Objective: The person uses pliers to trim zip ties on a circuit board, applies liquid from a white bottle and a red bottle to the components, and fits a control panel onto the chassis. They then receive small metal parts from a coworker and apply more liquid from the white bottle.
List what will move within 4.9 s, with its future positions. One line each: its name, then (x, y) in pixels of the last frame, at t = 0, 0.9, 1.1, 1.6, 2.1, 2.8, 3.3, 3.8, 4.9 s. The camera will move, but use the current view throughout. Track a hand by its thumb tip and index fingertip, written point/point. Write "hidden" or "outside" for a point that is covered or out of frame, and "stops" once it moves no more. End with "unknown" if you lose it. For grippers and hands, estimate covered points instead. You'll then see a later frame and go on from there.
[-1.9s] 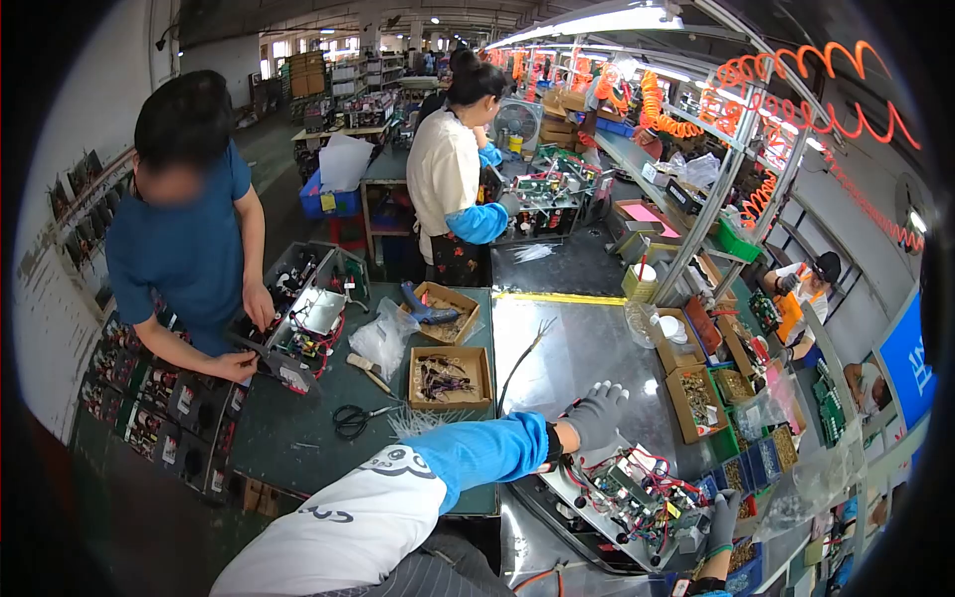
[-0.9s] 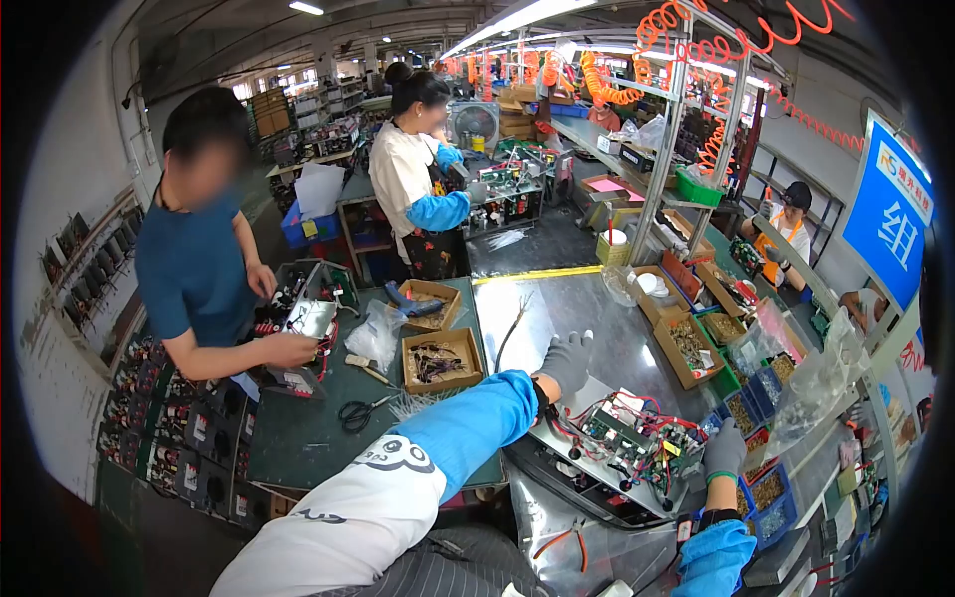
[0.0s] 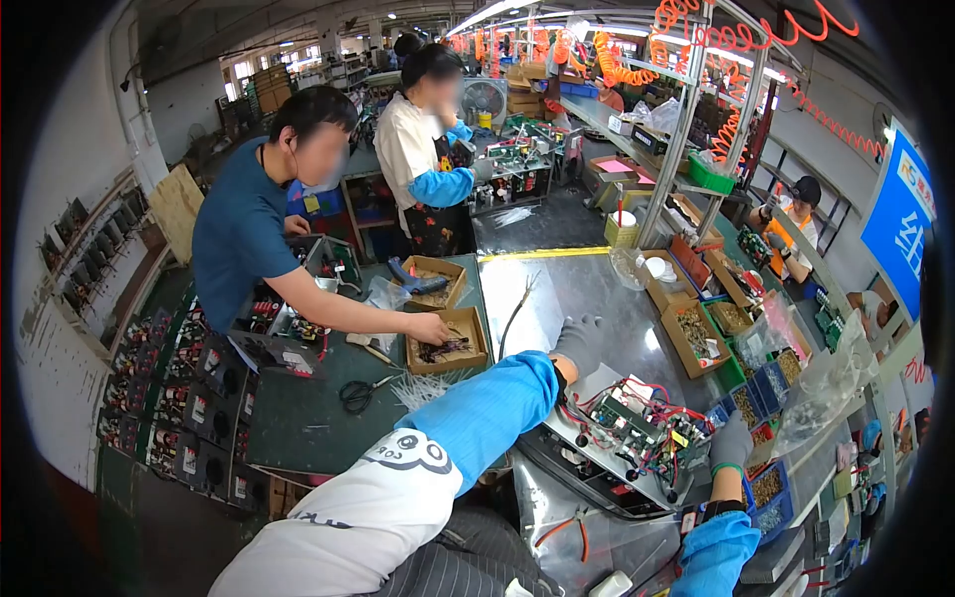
left hand: (590, 348)/(594, 324) (592, 350)/(595, 322) (592, 349)/(595, 323) (600, 343)/(596, 308) (496, 423)/(498, 410) (485, 486)/(505, 484) (481, 494)/(490, 495) (476, 489)/(486, 495) (475, 488)/(485, 494)
right hand: (723, 428)/(734, 421) (724, 426)/(734, 420) (723, 426)/(734, 421) (726, 419)/(743, 410) (599, 537)/(612, 528) (555, 585)/(558, 583) outside outside outside

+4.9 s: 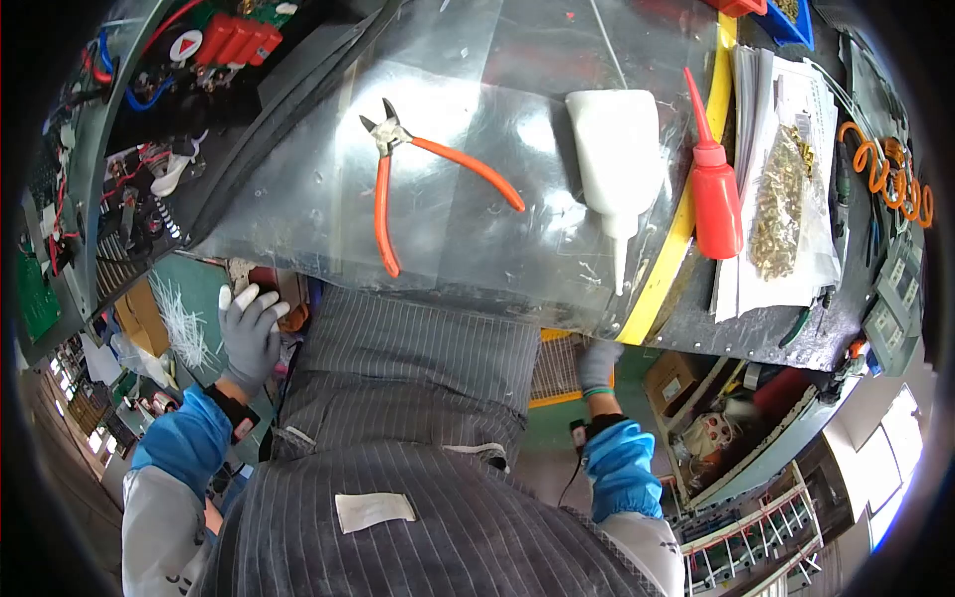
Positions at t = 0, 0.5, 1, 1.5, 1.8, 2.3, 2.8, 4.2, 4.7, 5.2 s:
orange-handled cutting pliers: (415, 164) (415, 164) (415, 164) (415, 164) (415, 164) (415, 164) (415, 164) (415, 164) (415, 164) (558, 85)
left hand: (269, 323)/(281, 306) (269, 327)/(280, 313) (263, 340)/(270, 329) (273, 345)/(274, 341) (277, 355)/(275, 350) (433, 338)/(436, 310) (450, 287)/(465, 283) (458, 275)/(478, 267) (453, 281)/(471, 274) (328, 366)/(346, 344)
right hand: (573, 341)/(582, 329) (568, 336)/(563, 335) (561, 183)/(556, 181) (605, 199)/(603, 196) (602, 335)/(596, 329) (528, 416)/(513, 416) (512, 356)/(507, 339) (585, 277)/(567, 235) (515, 260)/(475, 216) (604, 130)/(599, 109)

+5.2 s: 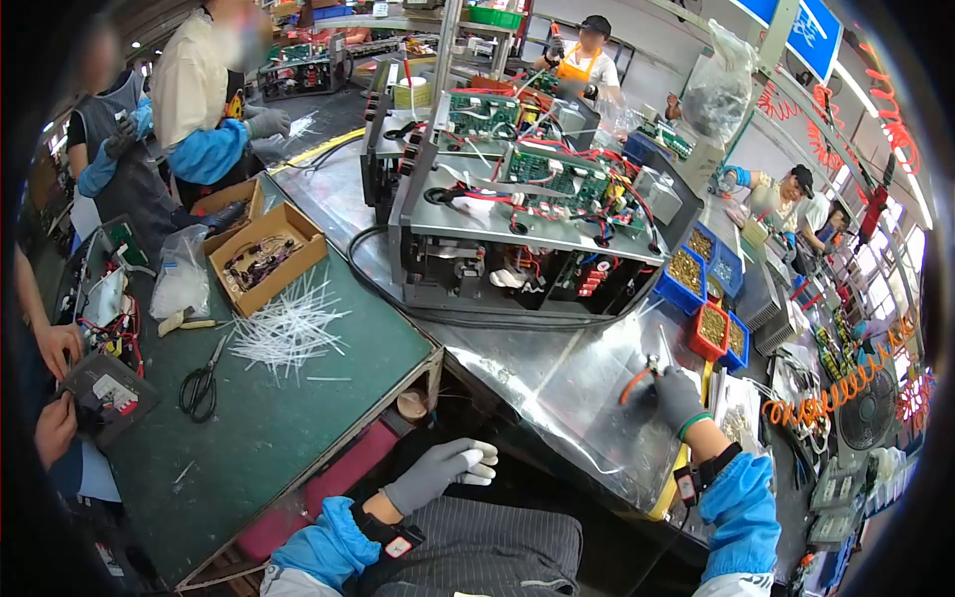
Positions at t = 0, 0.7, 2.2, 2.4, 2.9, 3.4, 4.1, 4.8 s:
wired metal chassis with power cord: (537, 231) (538, 230) (528, 222) (530, 214) (533, 218) (528, 222) (527, 212) (538, 223)
handful of small brass parts: hidden hidden (228, 314) (228, 314) hidden hidden (254, 318) (281, 318)
left hand: (475, 457)/(492, 454) (423, 328)/(435, 317) (290, 298)/(311, 273) (250, 313)/(259, 276) (221, 320)/(225, 288) (236, 316)/(242, 288) (235, 305)/(241, 281) (260, 307)/(272, 279)
right hand: (663, 394)/(661, 387) (663, 237)/(668, 226) stops

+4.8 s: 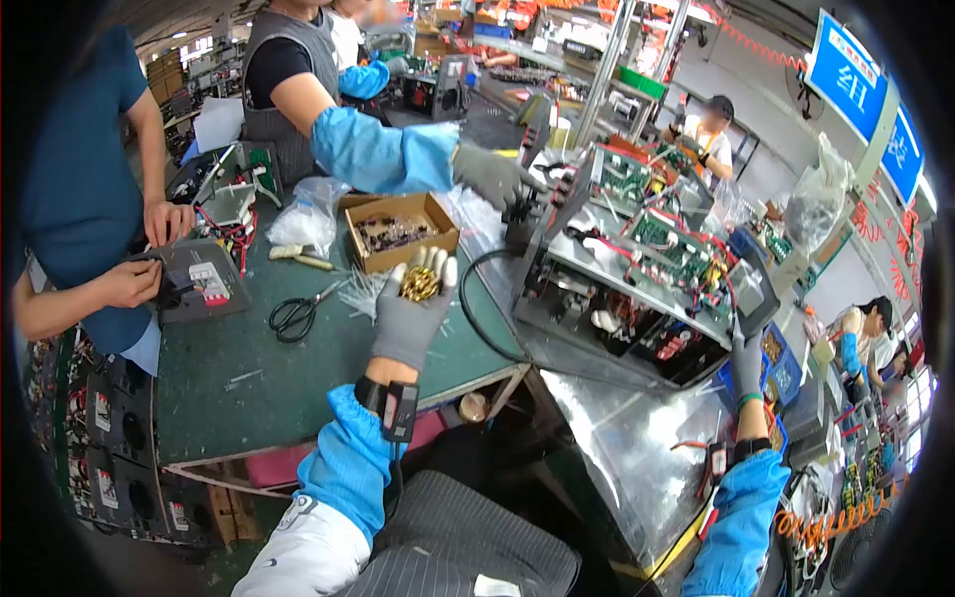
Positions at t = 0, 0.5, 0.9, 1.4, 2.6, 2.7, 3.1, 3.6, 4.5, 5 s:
handful of small brass parts: (419, 282) (488, 308) (594, 363) (667, 425) (766, 365) (762, 348) hidden hidden hidden hidden
left hand: (399, 267)/(419, 249) (469, 286)/(491, 273) (580, 337)/(601, 330) (673, 389)/(683, 395) (647, 447)/(659, 426) (647, 448)/(659, 425) (649, 446)/(658, 419) (657, 436)/(662, 411) (668, 427)/(672, 405) (657, 437)/(661, 414)
right hand: (739, 328)/(749, 318) (750, 364)/(761, 350) (716, 385)/(700, 378) (673, 406)/(672, 392) (778, 348)/(774, 339) (773, 331)/(768, 322) (761, 279)/(755, 273) (755, 262)/(748, 257) (739, 245)/(740, 243) (757, 250)/(751, 241)

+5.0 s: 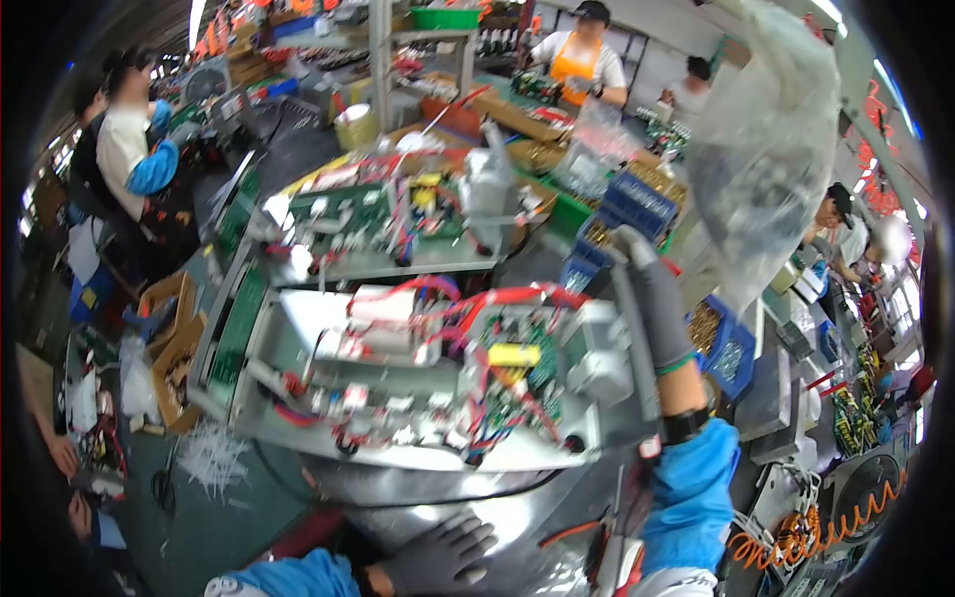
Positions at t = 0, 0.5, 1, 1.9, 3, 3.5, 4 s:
wired metal chassis with power cord: (425, 381) (425, 381) (425, 381) (423, 373) (417, 437) (431, 416) (427, 409)
left hand: (484, 572)/(493, 540) (461, 583)/(472, 562) (286, 509)/(279, 491) (236, 451)/(224, 411) (222, 500)/(205, 467) (216, 427)/(214, 416) (222, 407)/(220, 393)
right hand: (631, 254)/(622, 232) (656, 403)/(637, 357) (384, 560)/(374, 539) (638, 469)/(680, 452) (596, 523)/(639, 509) (621, 476)/(662, 458) (600, 501)/(628, 484)

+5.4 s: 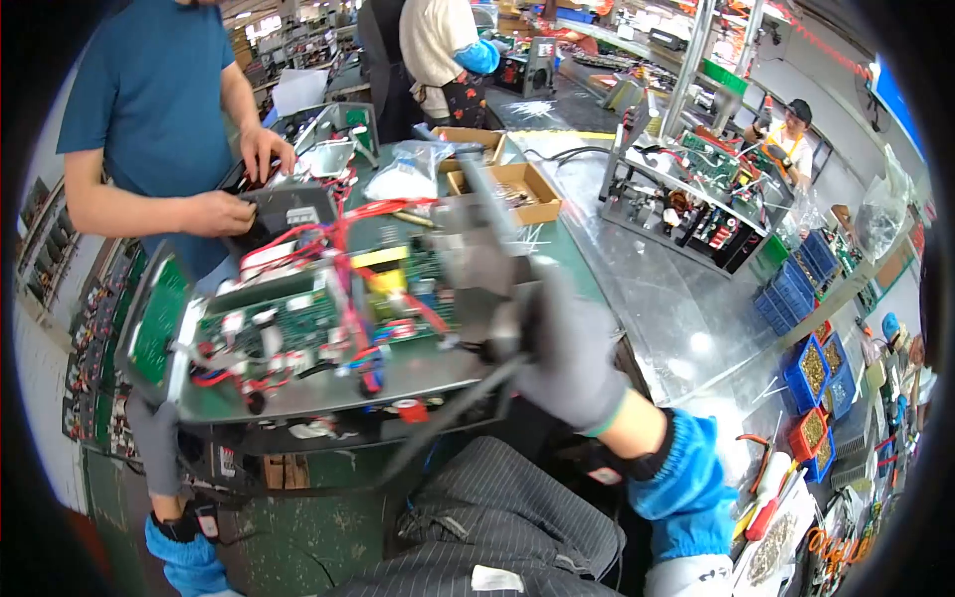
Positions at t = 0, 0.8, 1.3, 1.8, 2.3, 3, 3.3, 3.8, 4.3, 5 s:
wired metal chassis with power cord: (328, 328) (305, 295) (305, 295) (305, 295) (305, 295) (305, 295) (305, 295) (305, 295) hidden hidden
wired metal chassis with zip ties: (698, 191) (698, 191) (698, 191) (700, 173) (715, 216) (764, 345) (734, 333) (731, 336) (728, 352) (740, 326)
left hand: (163, 407)/(153, 383) (360, 455)/(355, 436) (601, 356)/(616, 318) (605, 353)/(614, 316) (622, 355)/(618, 311) (619, 343)/(614, 303) (621, 342)/(616, 326) (619, 344)/(604, 329) (617, 344)/(605, 310) (620, 343)/(608, 315)
right hand: (504, 328)/(519, 270) (593, 309)/(601, 273) (717, 255)/(721, 250) (735, 207)/(727, 203) (744, 254)/(736, 252) (799, 421)/(785, 405) (790, 501)/(794, 491) (766, 465)/(792, 444) (770, 459)/(790, 440) (760, 450)/(769, 439)

